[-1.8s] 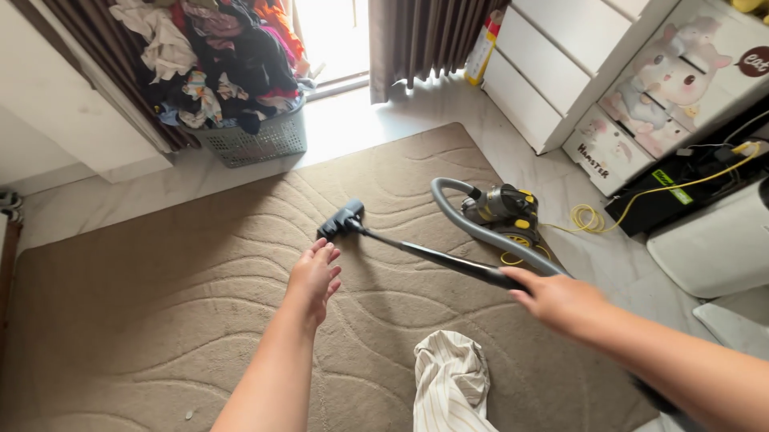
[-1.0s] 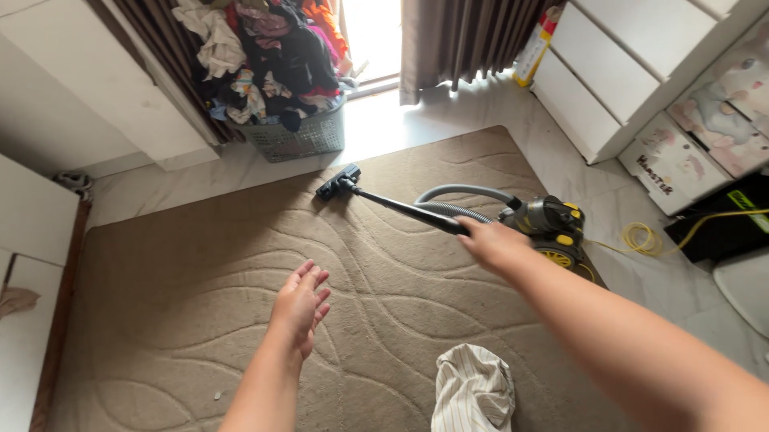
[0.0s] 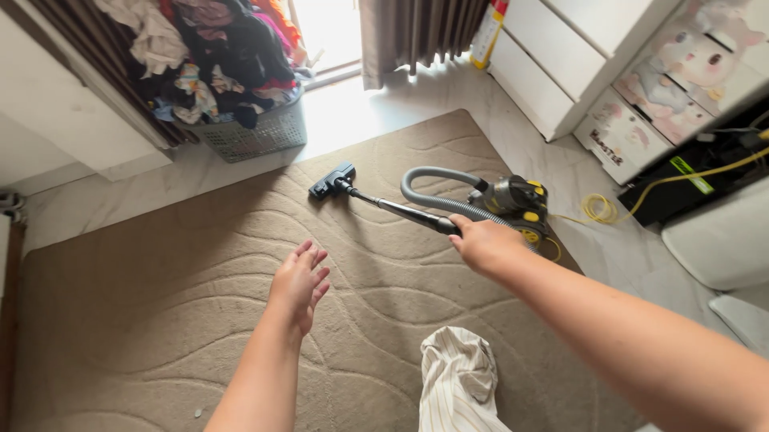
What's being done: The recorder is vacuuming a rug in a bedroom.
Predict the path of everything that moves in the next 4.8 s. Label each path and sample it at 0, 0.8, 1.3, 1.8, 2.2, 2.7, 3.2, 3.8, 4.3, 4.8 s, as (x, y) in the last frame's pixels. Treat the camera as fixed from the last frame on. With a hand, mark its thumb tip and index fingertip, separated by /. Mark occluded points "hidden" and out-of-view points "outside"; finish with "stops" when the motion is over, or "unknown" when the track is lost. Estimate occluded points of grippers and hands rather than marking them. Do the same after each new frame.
vacuum cleaner wand with floor head and hose: (402, 211) (519, 244) (453, 217) (424, 183) (476, 247) (433, 215) (386, 194) (498, 276) (415, 186) (391, 155)
left hand: (313, 250)/(311, 242) (320, 252)/(317, 244) (320, 240)/(316, 233) (305, 244)/(300, 238) (310, 246)/(306, 239) (300, 248)/(295, 240) (271, 281)/(267, 271) (307, 260)/(304, 250) (312, 194)/(311, 191) (305, 132)/(307, 133)
right hand: (450, 237)/(454, 218) (642, 279)/(632, 262) (516, 257)/(517, 234) (461, 215)/(466, 198) (556, 304)/(548, 270) (472, 252)/(473, 234) (410, 220)/(417, 205) (600, 333)/(600, 305) (457, 218)/(470, 211) (430, 187)/(428, 168)

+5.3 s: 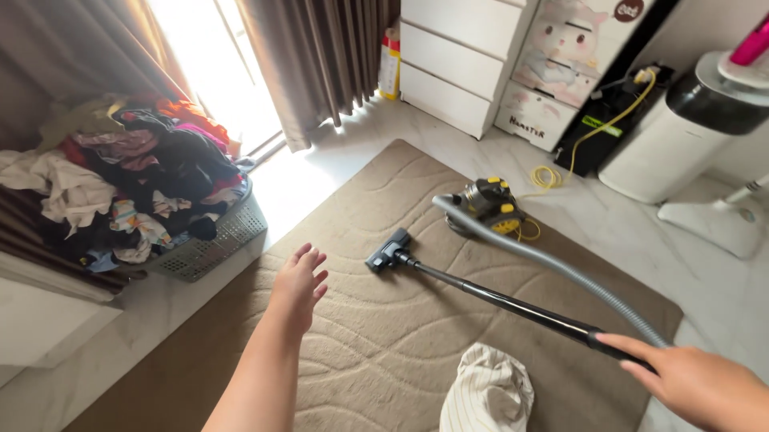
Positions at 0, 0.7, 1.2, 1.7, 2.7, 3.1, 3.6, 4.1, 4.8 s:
vacuum cleaner wand with floor head and hose: (505, 301) (367, 257) (295, 302) (300, 265) (317, 247) (296, 260) (288, 283) (322, 259) (396, 140)
left hand: (313, 252)/(312, 244) (336, 331)/(331, 314) (294, 410)/(277, 379) (249, 386)/(254, 338) (253, 354)/(239, 343) (205, 402)/(192, 384) outside/(183, 429) (288, 400)/(266, 367) (383, 209)/(371, 198)
right hand: (624, 368)/(599, 336) (373, 283)/(374, 266) (309, 319)/(291, 314) (294, 309)/(286, 291) (285, 291)/(281, 287) (261, 314)/(256, 309) (251, 348)/(248, 346) (304, 315)/(302, 316) (397, 176)/(392, 170)

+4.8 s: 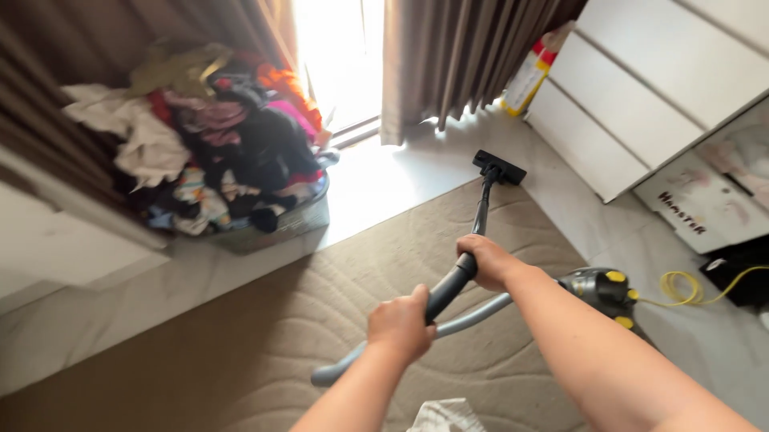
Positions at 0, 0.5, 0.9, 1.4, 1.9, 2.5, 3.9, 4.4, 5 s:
vacuum cleaner wand with floor head and hose: (478, 232) (463, 223) (391, 244) (373, 239) (329, 260) (305, 243) (297, 298) (325, 286) (363, 275)
left hand: (429, 329)/(418, 305) (368, 325)/(363, 298) (260, 348)/(269, 313) (261, 312)/(262, 295) (179, 332)/(185, 311) (194, 289)/(199, 275) (148, 383)/(153, 356) (202, 346)/(200, 326) (251, 322)/(252, 301)
right hand: (465, 268)/(461, 260) (426, 268)/(433, 252) (359, 285)/(358, 270) (349, 266)/(353, 254) (290, 293)/(303, 278) (304, 248)/(313, 245) (290, 323)/(281, 319) (316, 300)/(316, 298) (359, 289)/(356, 282)

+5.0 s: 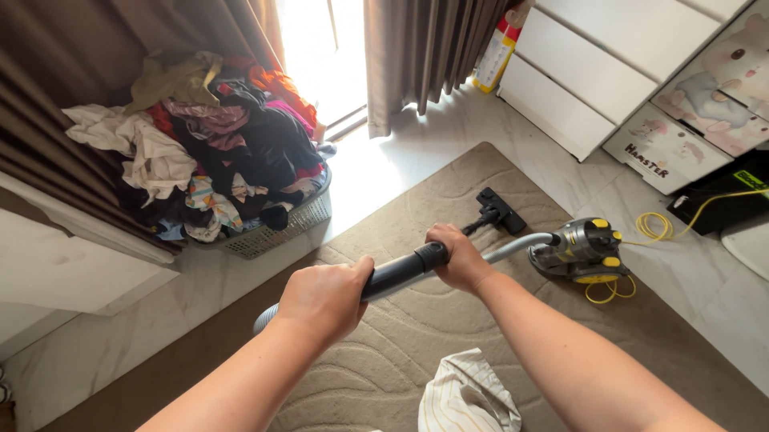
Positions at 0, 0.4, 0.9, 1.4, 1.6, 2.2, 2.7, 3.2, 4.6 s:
vacuum cleaner wand with floor head and hose: (447, 244) (464, 226) (502, 239) (481, 209) (494, 206) (493, 317) (472, 317) (618, 379) (577, 296)
left hand: (363, 300)/(359, 281) (382, 268)/(381, 250) (431, 293)/(427, 278) (416, 261)/(414, 247) (431, 248)/(428, 237) outside/(424, 392) outside/(416, 418) (624, 411)/(624, 427) (440, 333)/(436, 321)
right hand: (428, 260)/(428, 254) (445, 232)/(448, 229) (479, 257)/(481, 250) (457, 225)/(462, 223) (469, 220)/(473, 216) (461, 323)/(475, 315) (457, 331)/(454, 318) (658, 413)/(593, 404) (631, 380)/(635, 357)

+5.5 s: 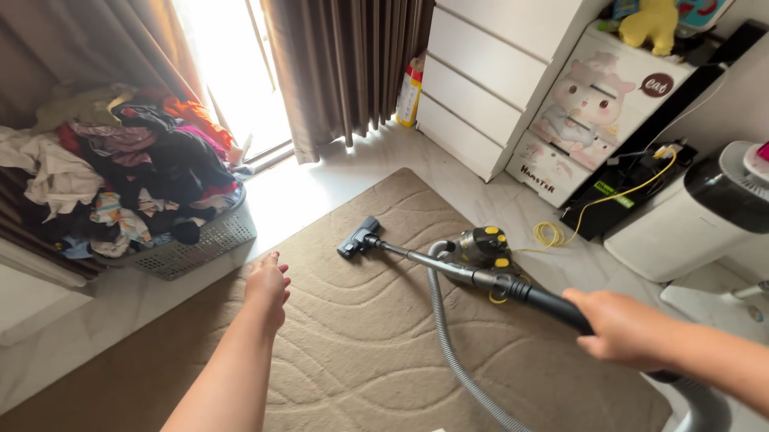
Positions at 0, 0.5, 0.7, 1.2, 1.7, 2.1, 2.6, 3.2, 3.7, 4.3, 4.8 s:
vacuum cleaner wand with floor head and hose: (463, 272) (408, 252) (413, 245) (381, 211) (315, 168) (297, 133) (322, 141) (300, 141) (261, 156) (235, 177) (256, 155)
left hand: (274, 255)/(279, 254) (339, 274)/(338, 265) (322, 264)/(323, 258) (272, 250)/(275, 245) (224, 192)/(232, 190) (205, 164)/(214, 164) (228, 166)/(232, 165) (230, 171)/(232, 167) (198, 177)/(203, 173) (172, 182)/(178, 179) (179, 184)/(186, 181)
right hand: (577, 344)/(563, 309) (479, 305)/(474, 284) (477, 295)/(476, 277) (439, 256)/(444, 245) (360, 205)/(364, 196) (332, 166)/(343, 156) (352, 160)/(352, 154) (323, 176)/(326, 151) (286, 202)/(282, 169) (262, 225)/(257, 187) (285, 194)/(285, 165)

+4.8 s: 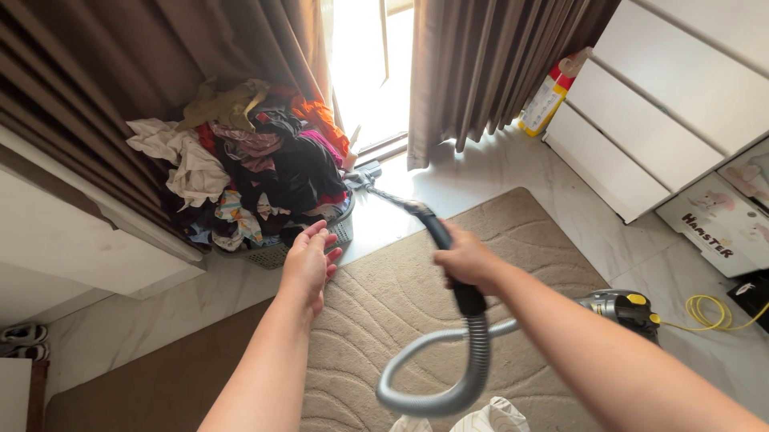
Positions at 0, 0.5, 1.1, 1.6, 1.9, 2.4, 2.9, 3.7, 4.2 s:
vacuum cleaner wand with floor head and hose: (406, 205) (439, 211) (435, 202) (482, 234) (417, 210) (449, 230) (523, 282) (550, 291) (509, 262)
left hand: (322, 231)/(326, 223) (336, 219)/(339, 212) (345, 213)/(347, 206) (341, 211)/(344, 203) (322, 218)/(324, 209) (320, 235)/(323, 225) (373, 269)/(370, 255) (399, 305)/(392, 288) (399, 292)/(393, 277)
right hand: (434, 263)/(434, 219) (485, 241)/(490, 245) (476, 230)/(488, 223) (552, 270)/(561, 262) (455, 242)/(469, 235) (522, 292)/(520, 257) (657, 335)/(611, 291) (626, 344)/(632, 303) (550, 287)/(559, 278)

